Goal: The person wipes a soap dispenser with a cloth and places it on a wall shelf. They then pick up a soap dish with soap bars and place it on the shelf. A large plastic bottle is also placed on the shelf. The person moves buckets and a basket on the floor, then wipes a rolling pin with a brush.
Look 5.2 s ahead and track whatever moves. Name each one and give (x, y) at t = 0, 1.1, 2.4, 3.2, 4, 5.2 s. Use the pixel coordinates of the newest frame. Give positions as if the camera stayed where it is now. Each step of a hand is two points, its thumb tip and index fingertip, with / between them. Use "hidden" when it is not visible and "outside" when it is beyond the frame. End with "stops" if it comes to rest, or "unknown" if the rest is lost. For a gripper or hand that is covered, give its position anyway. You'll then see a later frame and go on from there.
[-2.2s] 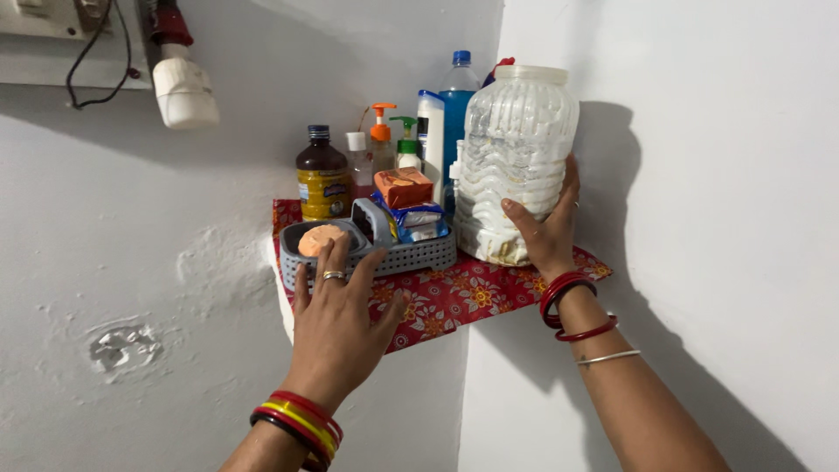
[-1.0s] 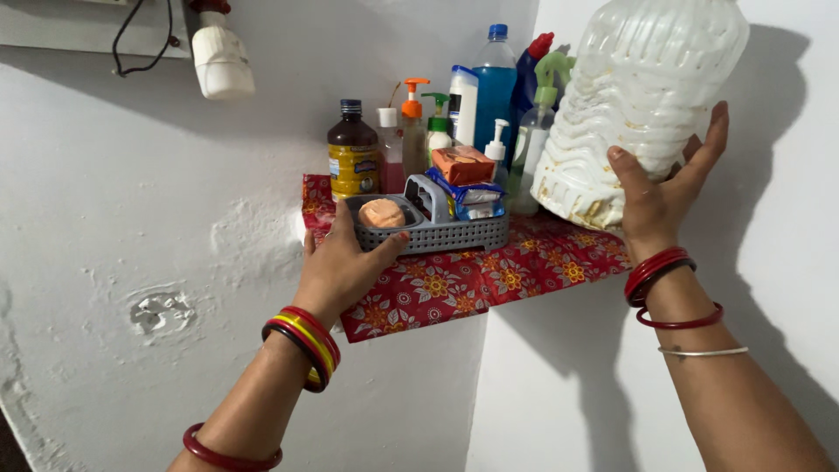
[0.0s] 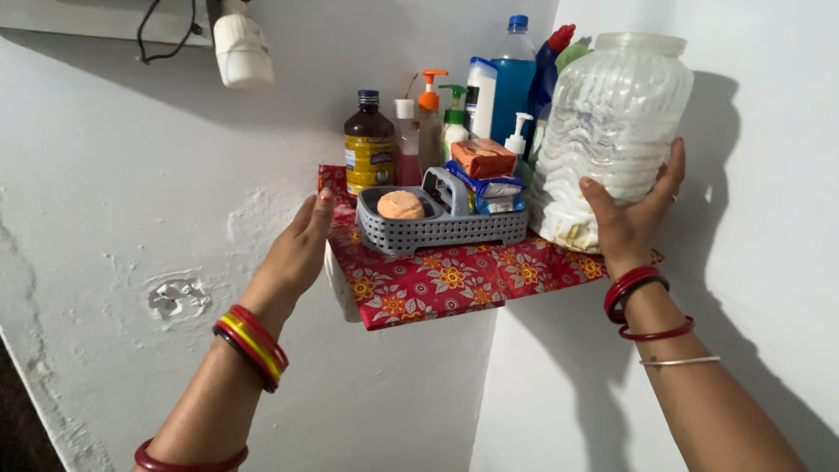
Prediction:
large clear ribbed plastic jar: (612, 142) (572, 128) (577, 131) (571, 130) (594, 139) (590, 134)
grey soap caddy with soap bars: (442, 216) (442, 216) (430, 207) (421, 208) (427, 212) (421, 216)
left hand: (326, 199)/(317, 198) (332, 194)/(313, 190) (368, 197)/(337, 185) (363, 203)/(340, 190) (370, 215)/(340, 197) (390, 193)/(343, 144)
right hand: (584, 187)/(676, 140) (531, 178)/(615, 132) (557, 174)/(623, 127) (546, 178)/(606, 131) (587, 182)/(609, 146) (579, 181)/(605, 157)

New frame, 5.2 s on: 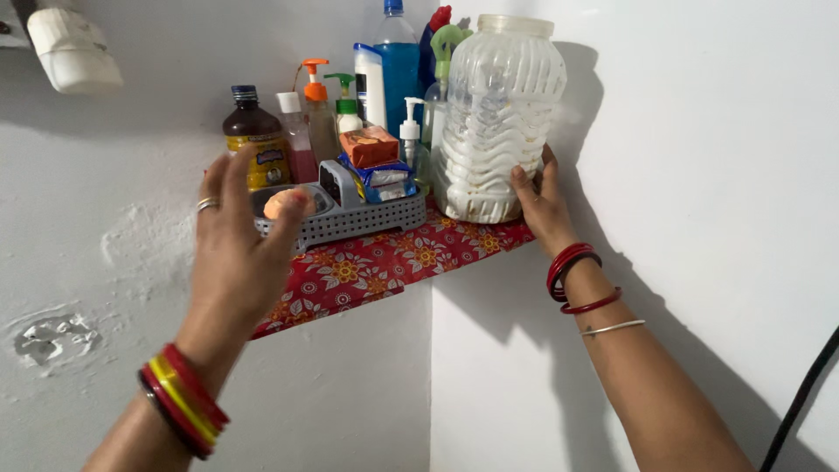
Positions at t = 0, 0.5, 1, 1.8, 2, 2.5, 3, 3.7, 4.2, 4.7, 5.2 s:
large clear ribbed plastic jar: (499, 121) (500, 112) (487, 110) (469, 121) (542, 145) stops
left hand: (302, 196)/(248, 147) (490, 194)/(449, 157) (520, 214)/(459, 179) (512, 216)/(455, 186) (492, 221)/(445, 190) (469, 243)/(440, 199) (355, 313)/(332, 245) (239, 435)/(230, 337) (208, 456)/(213, 346) outside/(194, 413) outside
right hand: (515, 169)/(543, 143) (501, 203)/(539, 149) (497, 193)/(523, 148) (497, 194)/(521, 154) (508, 183)/(524, 158) (463, 206)/(488, 165) (380, 285)/(422, 215) (269, 393)/(314, 300) (249, 422)/(290, 320) outside/(275, 401) outside

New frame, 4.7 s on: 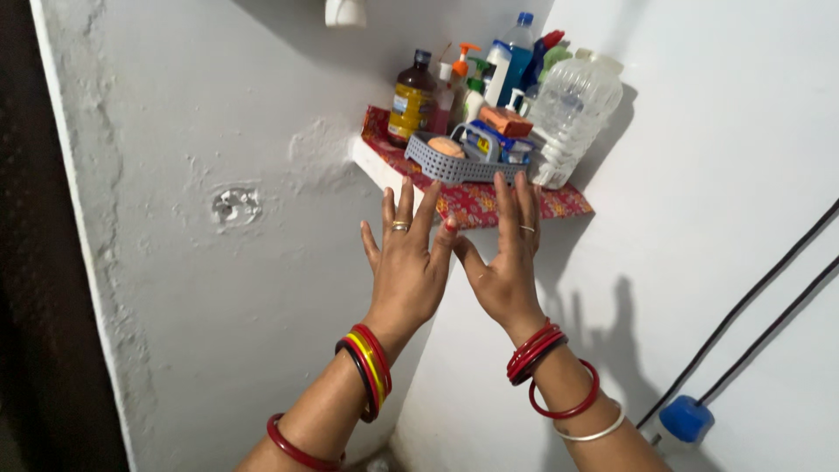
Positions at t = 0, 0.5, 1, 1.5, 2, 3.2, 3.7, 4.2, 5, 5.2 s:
left hand: (455, 224)/(437, 185) (459, 305)/(432, 254) (393, 421)/(354, 358) outside outside unknown
right hand: (452, 238)/(499, 177) (451, 317)/(495, 244) (394, 399)/(426, 321) outside outside outside outside outside outside outside

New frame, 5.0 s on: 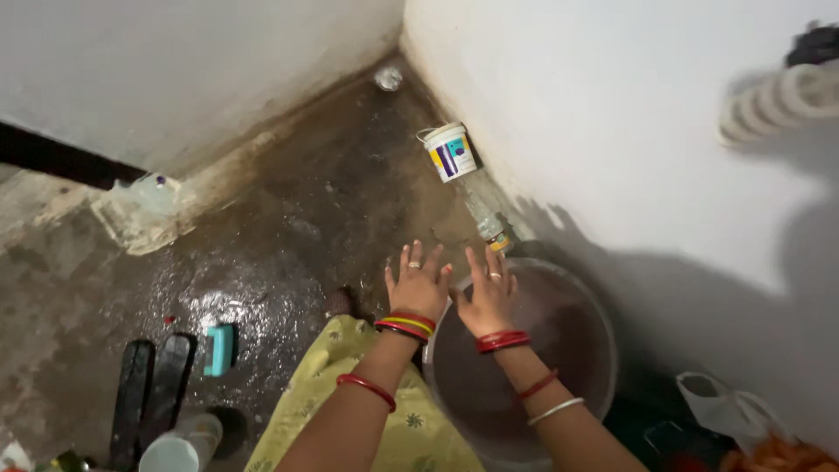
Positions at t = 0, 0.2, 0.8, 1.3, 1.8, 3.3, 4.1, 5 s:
small white bucket with purple, teal and yellow label: (450, 152) (450, 152) (450, 152) (450, 152) (454, 204) (336, 242) outside outside
small clear jar with yellow label: (488, 214) (488, 214) (488, 214) (488, 214) (500, 270) (426, 243) (245, 450) outside
left hand: (448, 271)/(437, 248) (453, 250)/(445, 230) (463, 239)/(457, 224) (468, 214)/(457, 185) (452, 210)/(448, 189) (356, 282)/(359, 260) outside outside
right hand: (451, 294)/(470, 250) (455, 278)/(474, 239) (467, 244)/(482, 224) (463, 237)/(480, 211) (466, 253)/(475, 236) (437, 272)/(444, 265) outside outside

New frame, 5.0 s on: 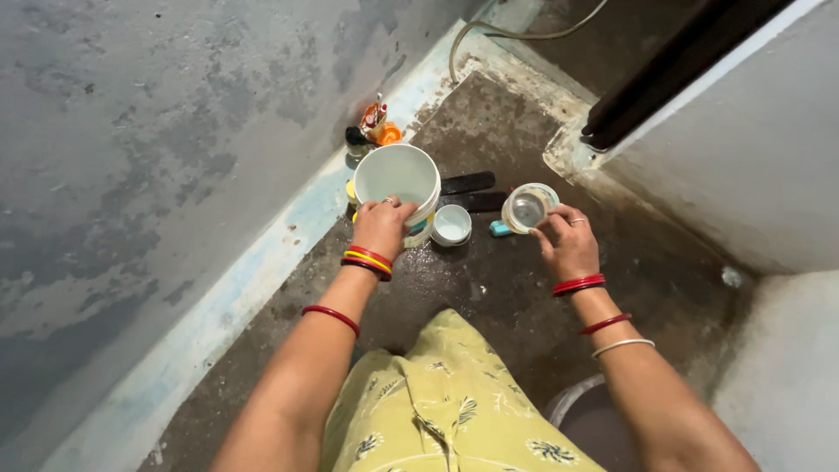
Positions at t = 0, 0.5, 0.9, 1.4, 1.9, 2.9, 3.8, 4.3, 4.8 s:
small white bucket with purple, teal and yellow label: (397, 187) (404, 181) (409, 171) (424, 162) (466, 200) (491, 227) (484, 225) (466, 218) (466, 218)
small clear jar with yellow label: (530, 208) (534, 181) (526, 173) (500, 166) (517, 211) (515, 247) (488, 240) stops
left hand: (402, 229)/(415, 212) (408, 223)/(420, 206) (408, 207)/(423, 197) (414, 193)/(424, 196) (455, 237)/(453, 238) (481, 249)/(484, 251) (463, 240)/(471, 230) (415, 229)/(421, 220) (380, 198)/(384, 191)
right hand: (534, 234)/(542, 228) (533, 210)/(542, 203) (525, 200)/(533, 195) (505, 198)/(515, 194) (519, 244)/(526, 246) (508, 264)/(512, 265) (478, 245)/(491, 237) (427, 237)/(437, 226) (401, 225)/(410, 216)

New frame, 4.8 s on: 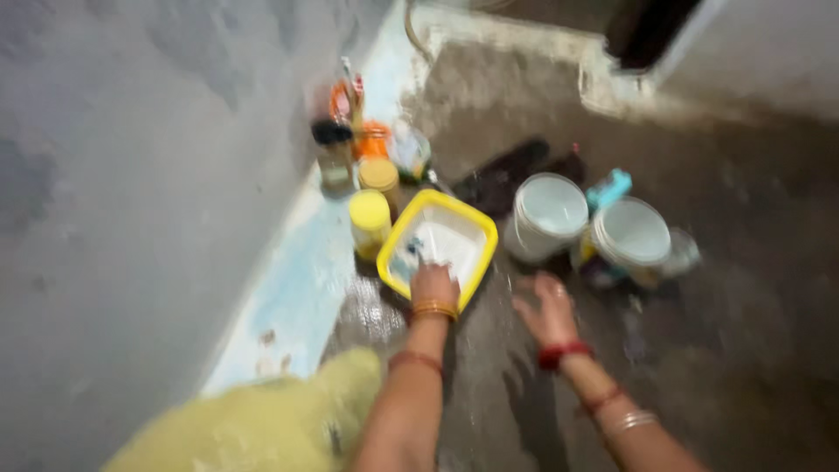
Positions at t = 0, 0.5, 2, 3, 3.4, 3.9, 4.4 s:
yellow-rimmed white mesh basket: (438, 249) (445, 259) (507, 255) (503, 269) (521, 256) (553, 241) (588, 259)
teal and white cloth: (413, 261) (427, 264) (508, 283) (533, 281) (526, 236) (553, 264) (591, 276)
left hand: (453, 280)/(451, 266) (442, 279)/(440, 268) (502, 286)/(508, 271) (536, 267)/(543, 239) (514, 228)/(510, 209) (539, 260)/(545, 241) (578, 272)/(584, 252)
right hand: (516, 304)/(522, 283) (478, 288)/(486, 270) (551, 260)/(564, 233) (552, 252)/(556, 219) (568, 249)/(571, 217) (601, 241)/(609, 211) (620, 256)/(629, 222)

